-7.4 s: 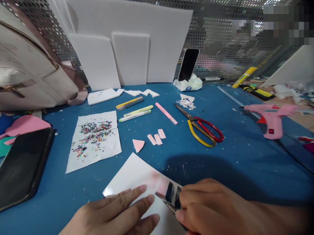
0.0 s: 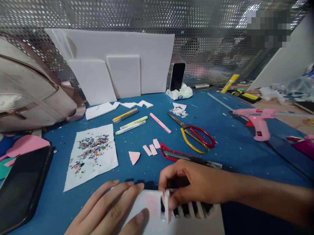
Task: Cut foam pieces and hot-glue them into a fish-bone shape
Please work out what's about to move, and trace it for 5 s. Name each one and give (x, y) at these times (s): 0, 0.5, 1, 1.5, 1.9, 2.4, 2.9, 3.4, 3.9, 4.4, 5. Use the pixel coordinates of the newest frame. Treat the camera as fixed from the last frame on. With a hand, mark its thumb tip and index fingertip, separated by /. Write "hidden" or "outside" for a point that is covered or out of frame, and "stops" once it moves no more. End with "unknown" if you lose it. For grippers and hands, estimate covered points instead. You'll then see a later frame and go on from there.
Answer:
white foam sheet with pink patch: hidden hidden hidden (175, 223) (174, 225) (170, 222) outside stops
wider pink foam strip: (166, 205) (164, 200) (164, 199) (166, 204) (165, 203) (159, 178) (146, 209) (152, 192) (147, 178) (142, 171) (133, 161)
small white foam scrap: hidden hidden hidden hidden hidden hidden hidden (157, 180) (152, 173) (150, 176) hidden
right hand: (169, 222)/(163, 202) (163, 189)/(161, 183) (171, 192)/(156, 184) (172, 198)/(159, 209) (170, 211)/(160, 203) (160, 183)/(155, 177) (154, 224)/(143, 199) (161, 204)/(148, 175) (152, 189)/(147, 166) (151, 185)/(148, 162) (185, 114)/(183, 112)

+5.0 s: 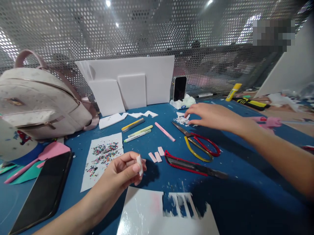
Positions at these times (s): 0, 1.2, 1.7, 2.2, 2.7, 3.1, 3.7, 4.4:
red utility knife: (192, 167) (192, 167) (190, 166) (210, 170) (247, 176) (247, 184) (215, 194) (204, 202)
white foam sheet with pink patch: (164, 219) (169, 216) (164, 217) (146, 225) (146, 218) (150, 213) (150, 200) (149, 199)
wider pink foam strip: (139, 165) (166, 146) stops
left hand: (143, 162)/(140, 170) (157, 225)/(152, 231) outside/(139, 192) outside/(149, 198) (118, 215)/(159, 190) (119, 208)/(158, 186) (152, 228)/(150, 194) (146, 225)/(153, 194)
right hand: (186, 124)/(185, 121) (167, 141)/(164, 142) (194, 174)/(195, 167) unknown

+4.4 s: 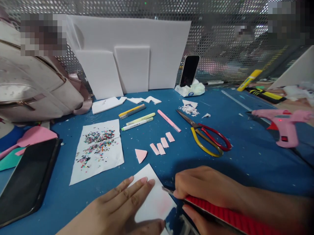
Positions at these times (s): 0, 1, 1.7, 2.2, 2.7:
red utility knife: (228, 215) (227, 229) outside outside outside
white foam sheet with pink patch: (152, 201) (155, 204) (157, 210) (159, 214) outside
left hand: (146, 226)/(157, 193) (143, 223)/(166, 219) unknown
right hand: (187, 202)/(191, 206) (194, 210)/(199, 218) (198, 218)/(206, 234) (197, 215)/(205, 227) (202, 215)/(198, 209)

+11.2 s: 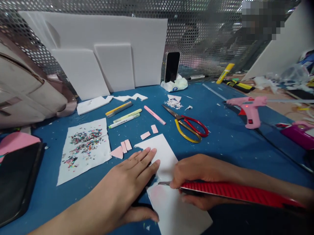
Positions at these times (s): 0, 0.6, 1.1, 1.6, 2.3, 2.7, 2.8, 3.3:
red utility knife: (231, 193) (224, 172) (232, 187) (219, 216) (209, 218) (209, 215) (210, 215) (200, 221)
right hand: (184, 202)/(174, 193) (185, 193)/(176, 187) (183, 192)/(175, 188) (186, 196)/(182, 200) (185, 201)/(183, 204) (190, 202)/(186, 200) (189, 204)/(185, 200) (185, 207)/(186, 213)

